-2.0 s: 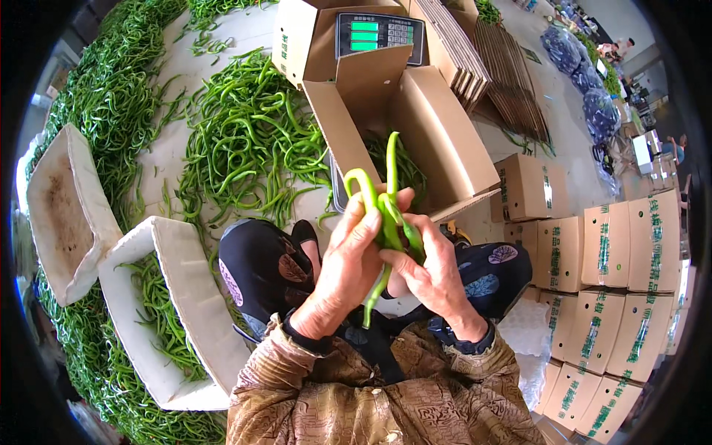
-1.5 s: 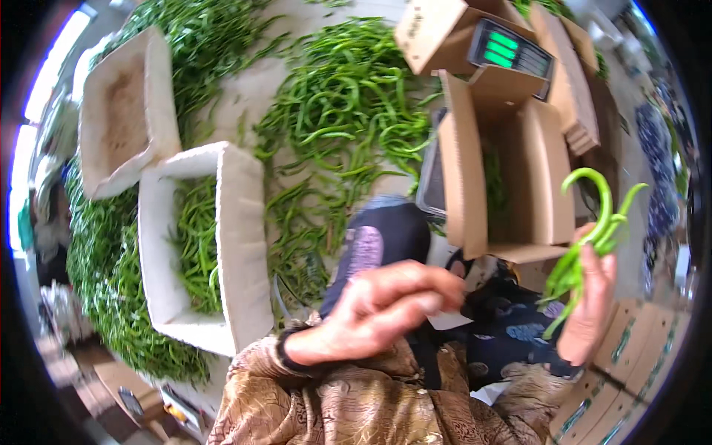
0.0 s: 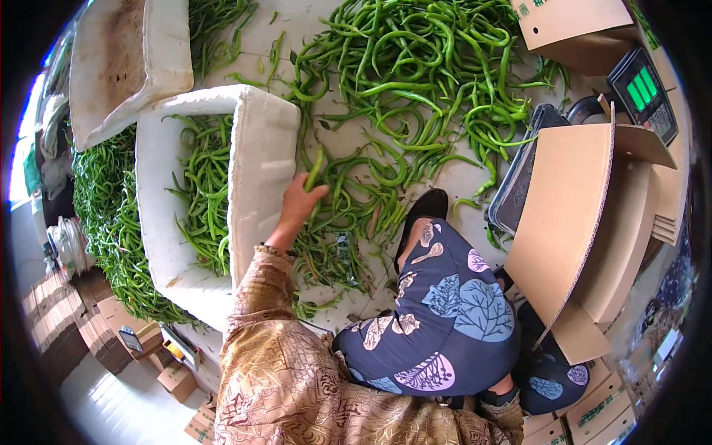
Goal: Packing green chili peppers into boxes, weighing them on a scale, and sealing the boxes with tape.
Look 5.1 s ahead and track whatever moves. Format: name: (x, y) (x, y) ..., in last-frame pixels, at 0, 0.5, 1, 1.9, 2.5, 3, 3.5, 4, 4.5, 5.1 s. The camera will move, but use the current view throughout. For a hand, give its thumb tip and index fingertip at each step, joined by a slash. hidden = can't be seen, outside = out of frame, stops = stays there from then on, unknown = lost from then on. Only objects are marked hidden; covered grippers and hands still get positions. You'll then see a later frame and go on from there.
bunch of green chili peppers: (314, 178) (337, 167) (325, 168) (236, 271) (243, 289) (261, 278) (242, 270) (131, 286) (245, 342) (426, 350)
long green chili pepper: hidden hidden hidden hidden hidden (337, 275) (297, 287) (294, 315) outside outside
left hand: (322, 187)/(315, 177) (339, 187)/(331, 166) (329, 185)/(332, 154) (253, 319)/(226, 239) (256, 322)/(242, 266) (248, 296)/(244, 244) (239, 287)/(239, 264) (131, 278)/(131, 259) (214, 353)/(243, 278) (406, 380)/(455, 301)
right hand: (475, 315)/(466, 306) (471, 316)/(467, 300) (472, 314)/(474, 290) (334, 398)/(343, 357) (277, 338)/(263, 264) (301, 280)/(291, 252) (268, 315)/(268, 304) (284, 316)/(268, 302) outside/(436, 414) unknown

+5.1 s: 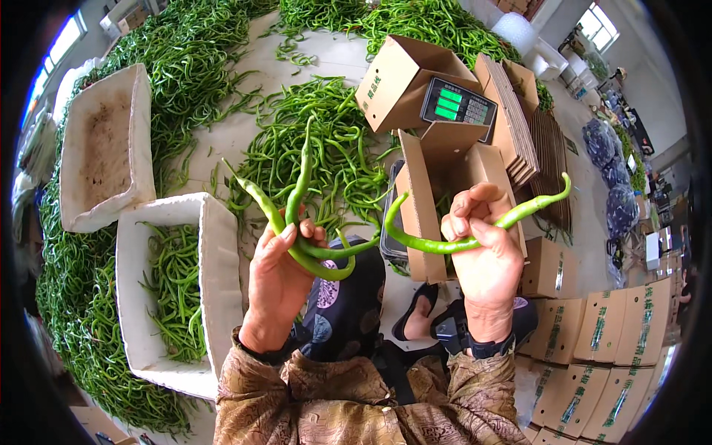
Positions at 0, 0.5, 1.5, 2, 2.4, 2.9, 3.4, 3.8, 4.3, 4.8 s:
bunch of green chili peppers: (295, 222) (283, 240) (482, 182) (499, 194) (478, 205) hidden hidden hidden hidden hidden
long green chili pepper: (473, 239) (340, 229) hidden hidden hidden hidden hidden hidden hidden hidden
left hand: (289, 228)/(299, 206) (286, 242)/(286, 222) (295, 244)/(306, 229) (273, 265)/(275, 258) (267, 286)/(269, 282) (263, 307)/(263, 304) (252, 312)/(252, 310) (276, 276)/(267, 275) (272, 264)/(264, 265) (253, 277)/(247, 268)
right hand: (482, 226)/(475, 191) (328, 238)/(322, 175) (500, 175)/(470, 160) (514, 192)/(485, 175) (494, 197)/(477, 190) (477, 224)/(474, 219) (413, 334)/(412, 330) (402, 326)/(405, 321) stops

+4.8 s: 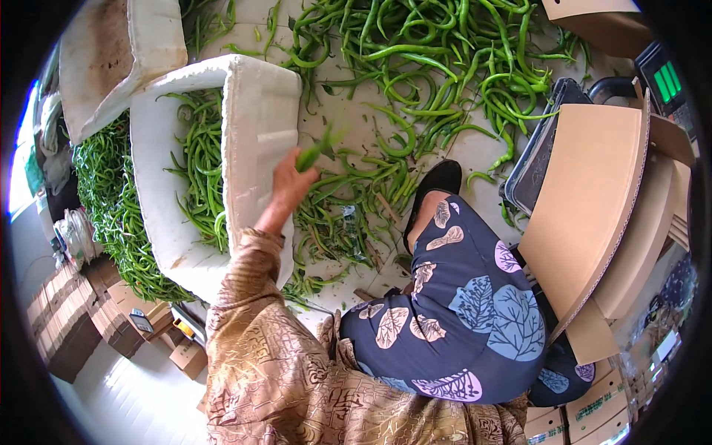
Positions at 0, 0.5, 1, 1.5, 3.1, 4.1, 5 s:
bunch of green chili peppers: (315, 152) (305, 170) (325, 187) (327, 172) (335, 316) hidden hidden
left hand: (314, 169)/(308, 152) (315, 192)/(313, 186) (337, 203)/(338, 194) (320, 184)/(334, 168) (319, 391)/(361, 345) (393, 166)/(390, 149) (363, 169)/(380, 164)
right hand: (480, 328)/(485, 317) (480, 327)/(484, 317) (479, 326)/(483, 316) (481, 327)/(485, 315) (509, 392)/(529, 368) (529, 392)/(543, 373) (485, 230)/(481, 215)

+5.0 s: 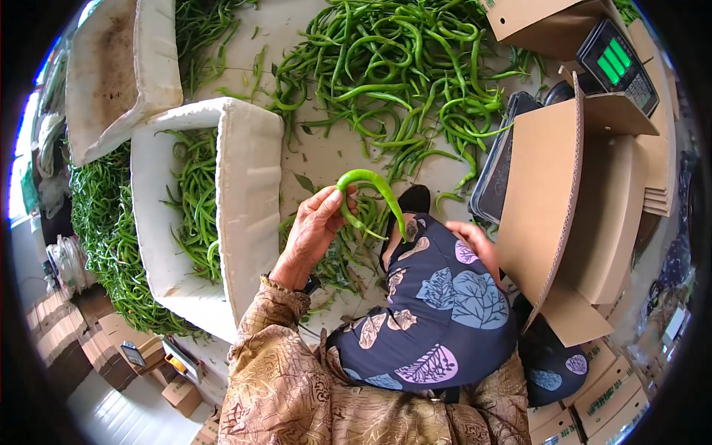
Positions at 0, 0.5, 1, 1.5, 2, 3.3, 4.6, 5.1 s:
curved green chili pepper: (369, 178) (484, 139) (673, 257) hidden hidden hidden hidden hidden
small green chili pepper: hidden hidden hidden (326, 226) (293, 246) hidden hidden hidden
left hand: (335, 192)/(351, 188) (373, 199)/(375, 185) (325, 244)/(329, 231) (349, 245)/(342, 236) (287, 249)/(293, 232) (187, 236)/(183, 218) (390, 164)/(402, 150) (414, 135)/(405, 98)
right hand: (450, 237)/(447, 225) (473, 200)/(475, 189) (636, 307)/(642, 285) (603, 306)/(613, 284) (531, 342)/(532, 328) (480, 313)/(480, 302) (430, 215)/(429, 212) (448, 160)/(449, 163)

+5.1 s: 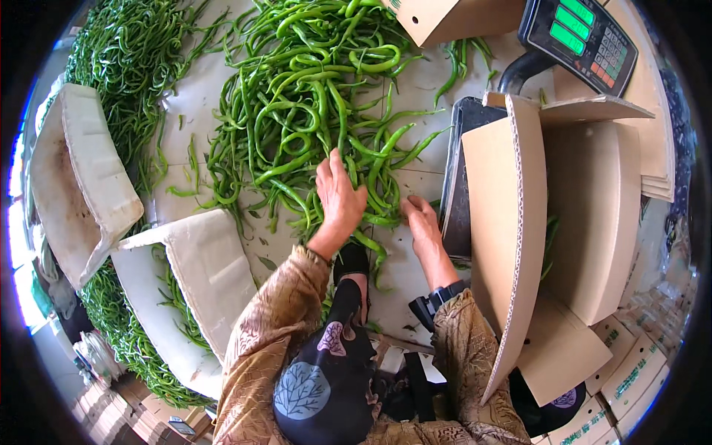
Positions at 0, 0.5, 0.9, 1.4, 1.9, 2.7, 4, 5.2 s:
large bunch of green chili peppers: (376, 184) (364, 190) (367, 203) (289, 315) hidden hidden hidden outside
long light green chili pepper: hidden hidden (381, 177) (326, 143) hidden hidden hidden hidden
hooked green chili pepper: hidden hidden hidden hidden hidden hidden outside (636, 307)
left hand: (355, 189)/(332, 154) (357, 194)/(343, 188) (373, 217)/(365, 195) (338, 271)/(358, 198) unknown
right hand: (401, 200)/(407, 197) (385, 192)/(381, 186) (374, 233)/(376, 224) (333, 280)/(345, 259) outside unknown

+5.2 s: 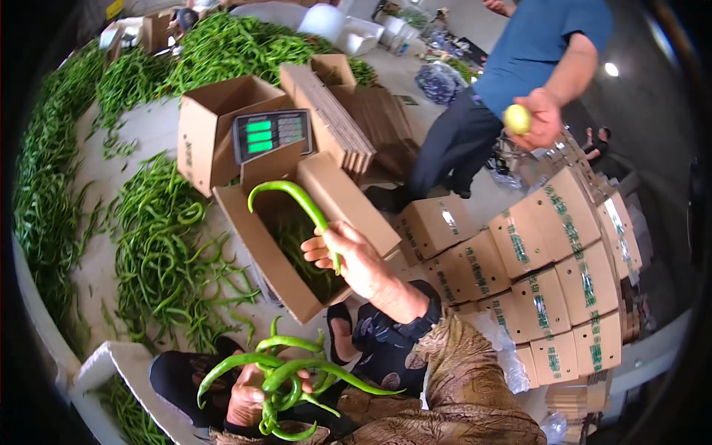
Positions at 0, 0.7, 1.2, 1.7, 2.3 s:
left hand: (261, 395)/(288, 349) (266, 381)/(286, 332) (263, 385)/(286, 328) (262, 378)/(283, 322) (255, 376)/(282, 323)
right hand: (329, 228)/(318, 232) (335, 276)/(373, 214) (541, 252)/(507, 160) (575, 253)/(630, 195) (593, 209)/(633, 171)

